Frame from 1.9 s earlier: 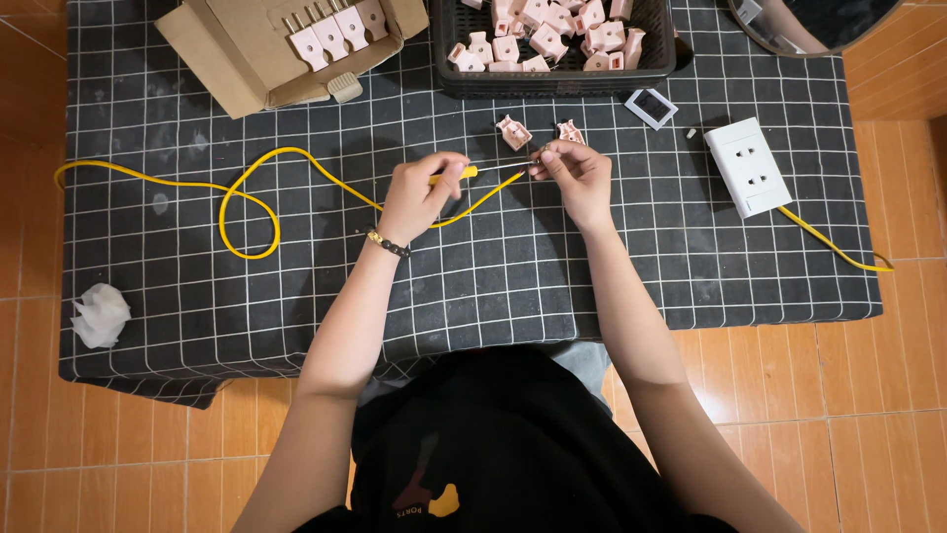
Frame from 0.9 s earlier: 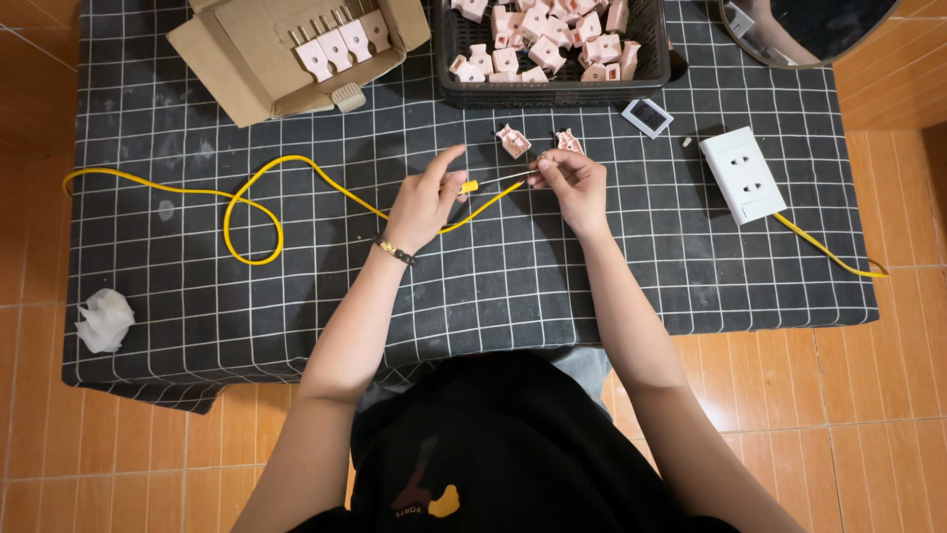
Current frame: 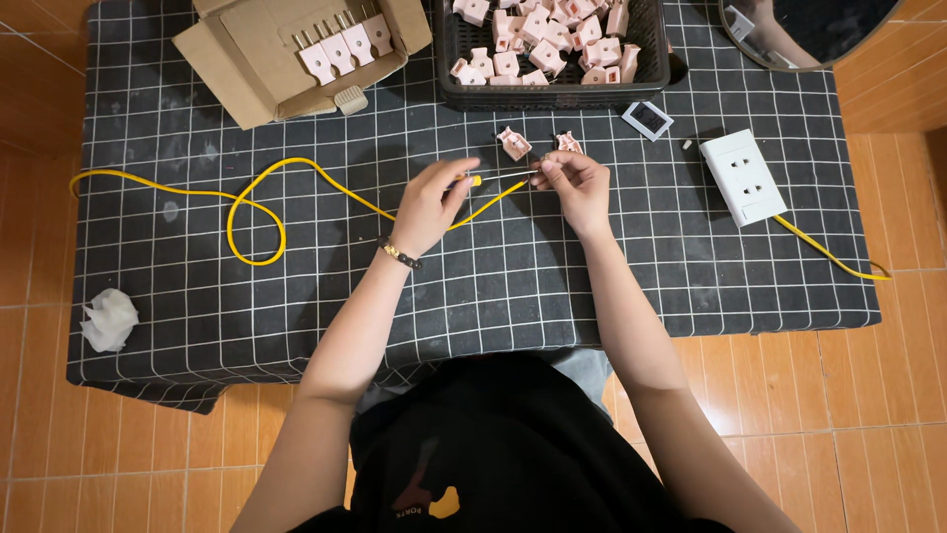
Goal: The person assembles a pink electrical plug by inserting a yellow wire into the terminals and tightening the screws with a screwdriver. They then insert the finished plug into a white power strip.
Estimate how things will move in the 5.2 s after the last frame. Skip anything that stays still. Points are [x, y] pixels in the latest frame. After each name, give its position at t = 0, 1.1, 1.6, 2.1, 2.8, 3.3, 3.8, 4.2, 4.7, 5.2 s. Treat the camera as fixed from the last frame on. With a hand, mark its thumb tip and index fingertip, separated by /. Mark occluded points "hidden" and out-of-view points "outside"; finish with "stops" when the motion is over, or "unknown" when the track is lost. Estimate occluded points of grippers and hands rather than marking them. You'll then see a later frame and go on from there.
yellow-handled screwdriver: [476, 181] [477, 187] [485, 202] [482, 195] [494, 191] [496, 182] [481, 178] stops
metal plug pin: [537, 173] [503, 103] hidden hidden hidden hidden hidden hidden hidden hidden
left hand: [471, 175]/[480, 157] [481, 188]/[476, 178] [482, 208]/[483, 195] [481, 199]/[486, 187] [498, 197]/[499, 180] [500, 191]/[498, 171] [483, 181]/[487, 169] [474, 179]/[481, 166] [472, 179]/[485, 168] [464, 169]/[473, 173]
right hand: [540, 154]/[538, 154] [542, 156]/[545, 154] [547, 160]/[548, 158] [550, 176]/[551, 170] [509, 191]/[509, 191] [528, 164]/[522, 158] [560, 143]/[556, 132] [552, 150]/[547, 137] [544, 155]/[542, 149] [541, 157]/[539, 151]

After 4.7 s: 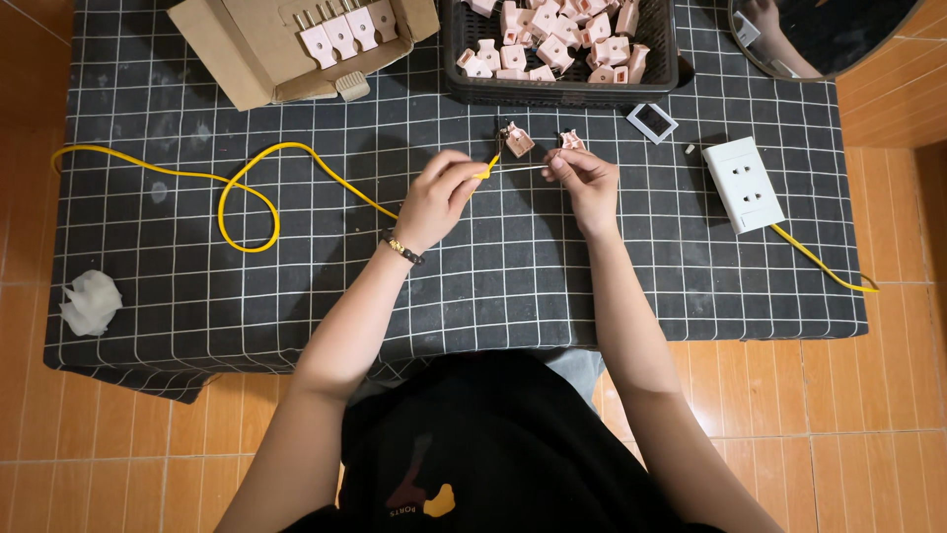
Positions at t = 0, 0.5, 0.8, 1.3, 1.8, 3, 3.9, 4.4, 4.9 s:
yellow-handled screwdriver: [485, 173] [483, 177] [486, 172] [483, 179] [484, 174] [424, 149] stops
left hand: [477, 173]/[491, 163] [469, 163]/[478, 167] [479, 174]/[488, 157] [468, 162]/[478, 165] [476, 175]/[485, 159] [477, 198]/[502, 169] [493, 194]/[526, 174] [490, 198]/[525, 186] [489, 199]/[522, 192]
right hand: [550, 153]/[548, 147] [547, 154]/[546, 149] [550, 151]/[548, 144] [547, 152]/[545, 145] [550, 150]/[548, 143] [558, 144]/[555, 138] [548, 147]/[545, 145] [536, 163]/[531, 161] [536, 166]/[529, 164]

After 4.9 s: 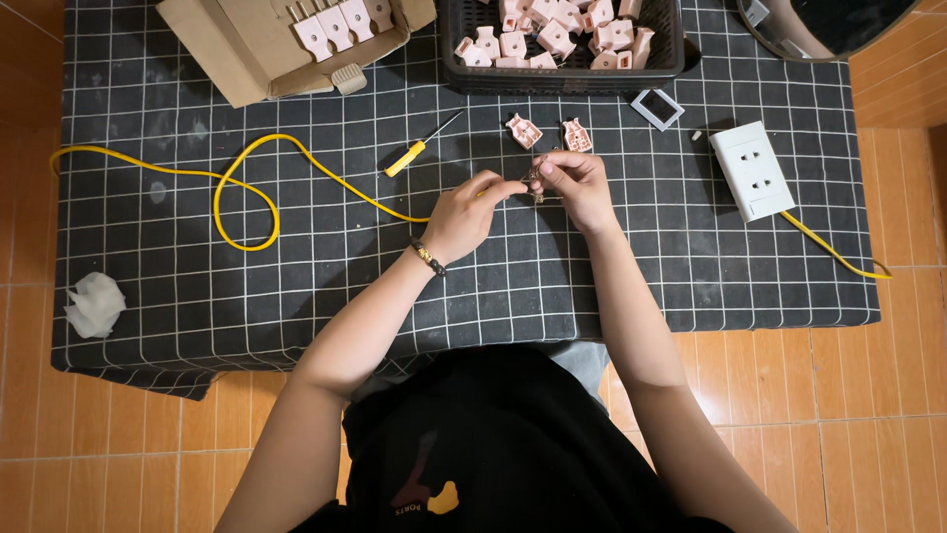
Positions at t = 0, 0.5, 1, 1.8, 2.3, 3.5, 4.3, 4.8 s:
yellow-handled screwdriver: [422, 144] [422, 144] [422, 144] [426, 142] [453, 148] [478, 171] [479, 167] [479, 175]
metal plug pin: [534, 167] [536, 166] [536, 164] [554, 155] [555, 153] [544, 160] stops
left hand: [490, 193]/[524, 186] [490, 194]/[524, 189] [493, 196]/[525, 190] [435, 160]/[445, 120] [436, 139]/[440, 123] [470, 166]/[471, 162] stops
right hand: [538, 159]/[530, 157] [538, 158]/[530, 157] [542, 156]/[534, 149] [556, 138]/[550, 133] [557, 138]/[552, 131] [541, 147]/[541, 145] stops

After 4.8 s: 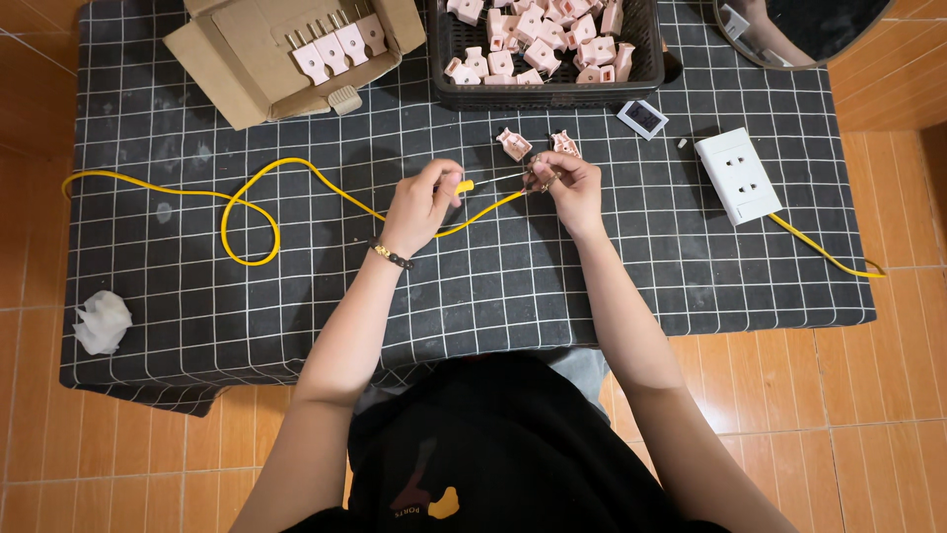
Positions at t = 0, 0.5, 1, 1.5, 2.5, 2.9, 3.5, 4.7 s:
yellow-handled screwdriver: [469, 185] [472, 182] [473, 187] [472, 189] [414, 152] [433, 158] stops
metal plug pin: [533, 170] [534, 171] [534, 170] [533, 170] [531, 167] [531, 174] hidden [530, 140]
left hand: [458, 173]/[463, 172] [466, 185]/[468, 176] [459, 173]/[466, 160] [456, 175]/[465, 156] [412, 149]/[413, 145] [431, 165]/[437, 159] [488, 196]/[494, 178] [488, 198]/[496, 181]
right hand: [527, 157]/[526, 155] [531, 155]/[530, 154] [529, 156]/[529, 154] [530, 155]/[530, 153] [528, 157]/[528, 155] [521, 159]/[519, 158] [587, 126]/[585, 122] [588, 130]/[573, 117]

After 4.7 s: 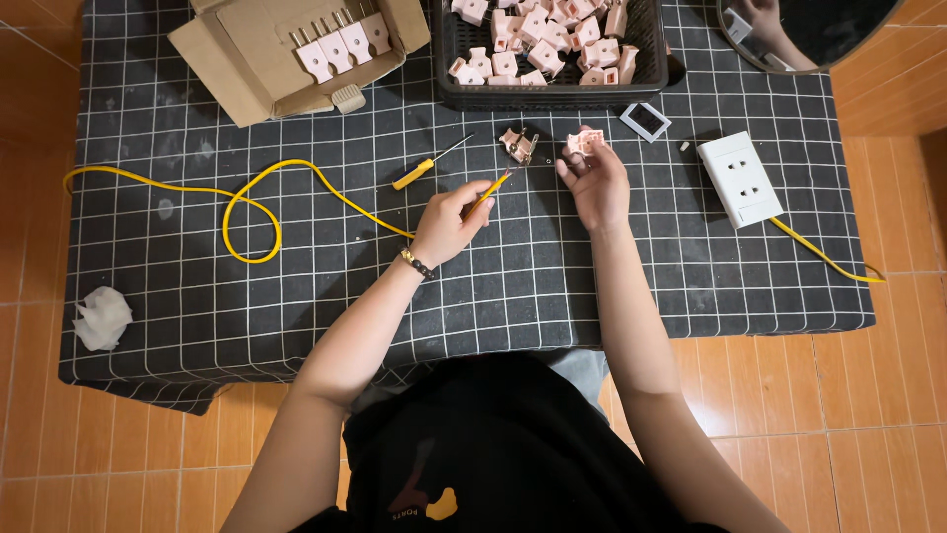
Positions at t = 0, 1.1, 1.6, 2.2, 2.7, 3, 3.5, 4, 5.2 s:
yellow electrical cable: [342, 198] [342, 197] [343, 197] [349, 193] [358, 197] [361, 199] [352, 212] stops
pink plug base half: [583, 144] [535, 159] [530, 162] [539, 168] [545, 165] [539, 170] [506, 212] [502, 217] [503, 200]
metal plug pin: [522, 136] hidden hidden hidden hidden hidden hidden hidden [502, 183]
metal plug pin: [534, 142] hidden hidden hidden hidden hidden hidden hidden [511, 183]
left hand: [492, 200]/[500, 183] [496, 205]/[518, 177] [492, 205]/[515, 177] [503, 212]/[528, 182] [517, 224]/[531, 197] [497, 198]/[509, 184] [494, 194]/[501, 190] [490, 190]/[498, 193] [517, 223]/[516, 172]
right hand: [593, 133]/[577, 120] [527, 172]/[523, 140] [521, 167]/[516, 145] [541, 154]/[522, 154] [554, 147]/[531, 142] [545, 152]/[520, 153] [506, 193]/[488, 205] [500, 205]/[484, 219] [497, 192]/[487, 193]

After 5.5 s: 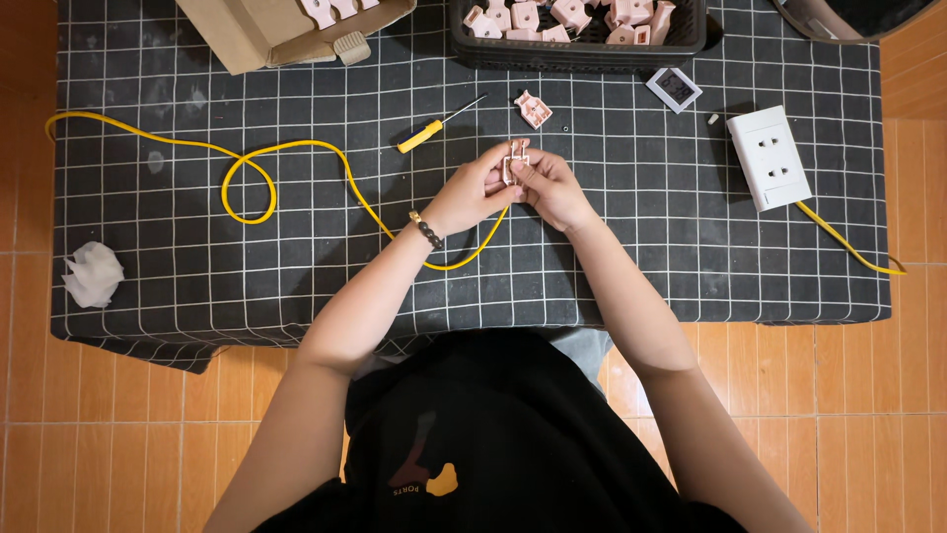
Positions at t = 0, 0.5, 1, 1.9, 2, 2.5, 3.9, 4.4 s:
yellow electrical cable: [352, 181] [350, 176] [353, 174] [356, 169] [357, 165] [353, 159] stops
pink plug base half: [515, 170] [517, 162] [519, 166] [540, 151] [550, 146] [548, 144] stops
pink plug cover half: [533, 110] [533, 110] [533, 110] [529, 116] [519, 113] [510, 136] stops
metal plug pin: [512, 151] [512, 142] [512, 144] [546, 126] [551, 123] [553, 121] [547, 123] [545, 124]
metal plug pin: [522, 151] [522, 142] [523, 143] [558, 128] [563, 125] [562, 123] [557, 126] [555, 127]
left hand: [527, 192]/[526, 135] [525, 181]/[514, 133] [529, 119]/[539, 116] [539, 100]/[539, 104] [516, 107]/[521, 105] [504, 131]/[515, 124] [519, 165]/[532, 131] [511, 161]/[526, 134]
right hand: [505, 155]/[495, 163] [505, 143]/[495, 161] [510, 144]/[493, 153] [537, 130]/[516, 134] [551, 129]/[529, 129] [548, 123]/[526, 126] [540, 123]/[524, 132] [539, 126]/[520, 132]

